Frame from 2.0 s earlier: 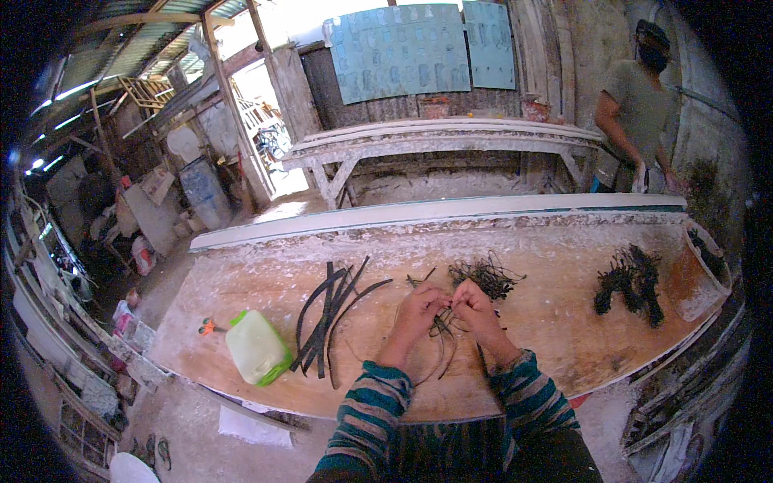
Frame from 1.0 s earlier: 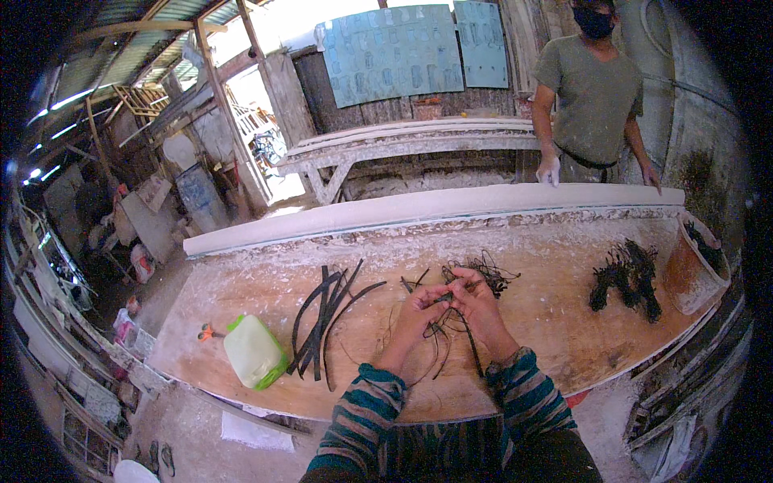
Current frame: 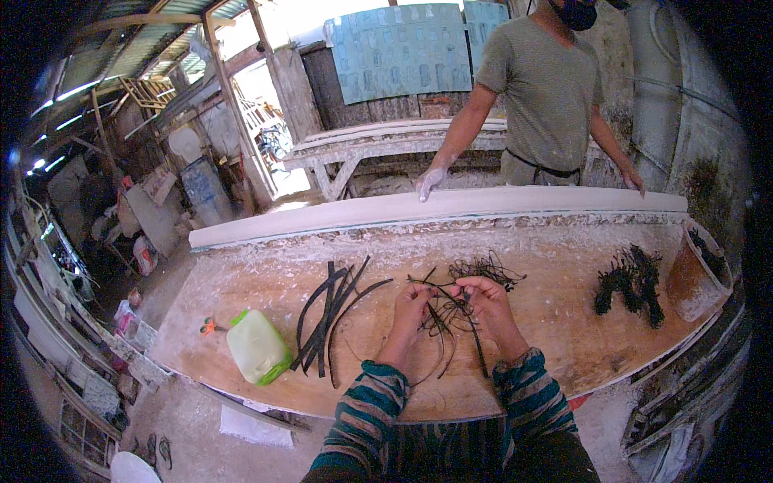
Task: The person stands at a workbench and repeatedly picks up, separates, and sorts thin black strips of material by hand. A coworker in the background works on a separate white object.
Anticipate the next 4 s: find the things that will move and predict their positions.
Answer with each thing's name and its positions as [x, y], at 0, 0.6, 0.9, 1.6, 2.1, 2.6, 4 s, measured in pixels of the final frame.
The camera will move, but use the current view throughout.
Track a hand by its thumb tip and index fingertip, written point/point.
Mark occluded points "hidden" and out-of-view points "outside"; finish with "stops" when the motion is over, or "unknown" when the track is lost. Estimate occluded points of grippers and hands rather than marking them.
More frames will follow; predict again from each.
frayed black strip with loose threads: [440, 307] [471, 313] [457, 297] [421, 306] [451, 300] [459, 297] [472, 309]
left hand: [432, 288]/[431, 290] [471, 328]/[469, 328] [455, 304]/[449, 305] [411, 283]/[411, 281] [446, 301]/[445, 299] [452, 298]/[448, 301] [469, 322]/[469, 323]
right hand: [466, 290]/[458, 284] [477, 283]/[482, 273] [482, 274]/[481, 272] [434, 332]/[428, 326] [464, 291]/[468, 293] [483, 277]/[484, 271] [483, 278]/[482, 270]

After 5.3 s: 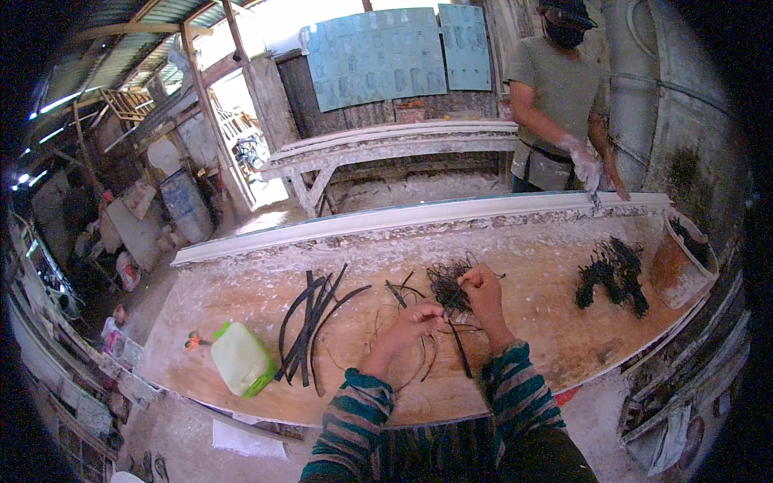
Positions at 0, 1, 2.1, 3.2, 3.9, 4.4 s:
frayed black strip with loose threads: [449, 309] [404, 311] [444, 302] [462, 311] [421, 310] [405, 314]
left hand: [444, 322]/[442, 320] [394, 293]/[397, 293] [436, 303]/[436, 308] [454, 317]/[456, 321] [409, 293]/[409, 292] [398, 292]/[397, 290]
right hand: [458, 281]/[464, 279] [419, 333]/[412, 328] [467, 275]/[467, 272] [466, 280]/[469, 281] [447, 294]/[449, 289] [421, 335]/[415, 330]

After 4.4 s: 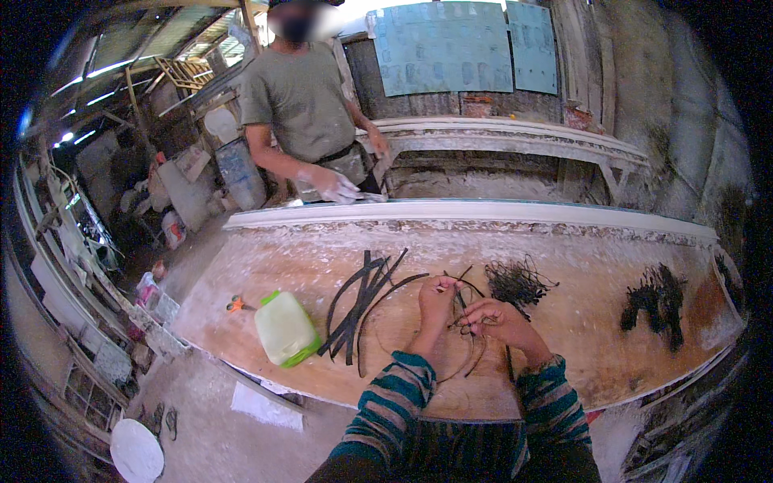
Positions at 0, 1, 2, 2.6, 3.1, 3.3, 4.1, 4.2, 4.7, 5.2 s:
frayed black strip with loose threads: [460, 307] [508, 311] [482, 308] [504, 312] [501, 303] [471, 306] [461, 301] [465, 302] [467, 314] [464, 316]
left hand: [455, 284]/[455, 282] [500, 315]/[491, 317] [475, 296]/[475, 293] [505, 319]/[500, 324] [491, 305]/[493, 311] [463, 286]/[465, 287] [444, 276]/[443, 277] [451, 281]/[448, 277] [461, 297]/[461, 286] [460, 301]/[463, 293]
right hand: [473, 330]/[468, 324] [517, 287]/[518, 281] [506, 305]/[505, 301] [514, 287]/[520, 287] [513, 282]/[513, 276] [502, 293]/[503, 291] [483, 311]/[484, 310] [495, 299]/[496, 298] [494, 312]/[496, 306] [477, 334]/[483, 329]

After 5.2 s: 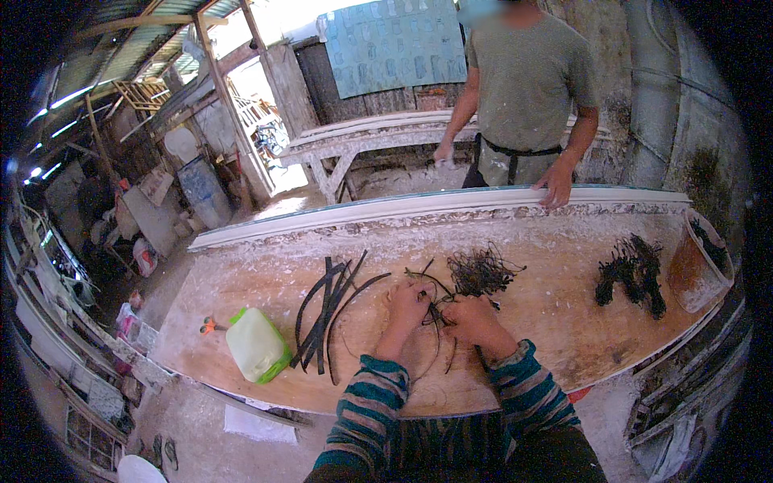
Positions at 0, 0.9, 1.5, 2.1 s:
frayed black strip with loose threads: [435, 312] [443, 296] [441, 295] [461, 266]
left hand: [429, 296]/[432, 288] [429, 287]/[432, 281] [421, 279]/[422, 274] [420, 279]/[420, 273]
right hand: [450, 328]/[455, 322] [459, 298]/[461, 282] [489, 263]/[483, 276] [527, 256]/[523, 235]

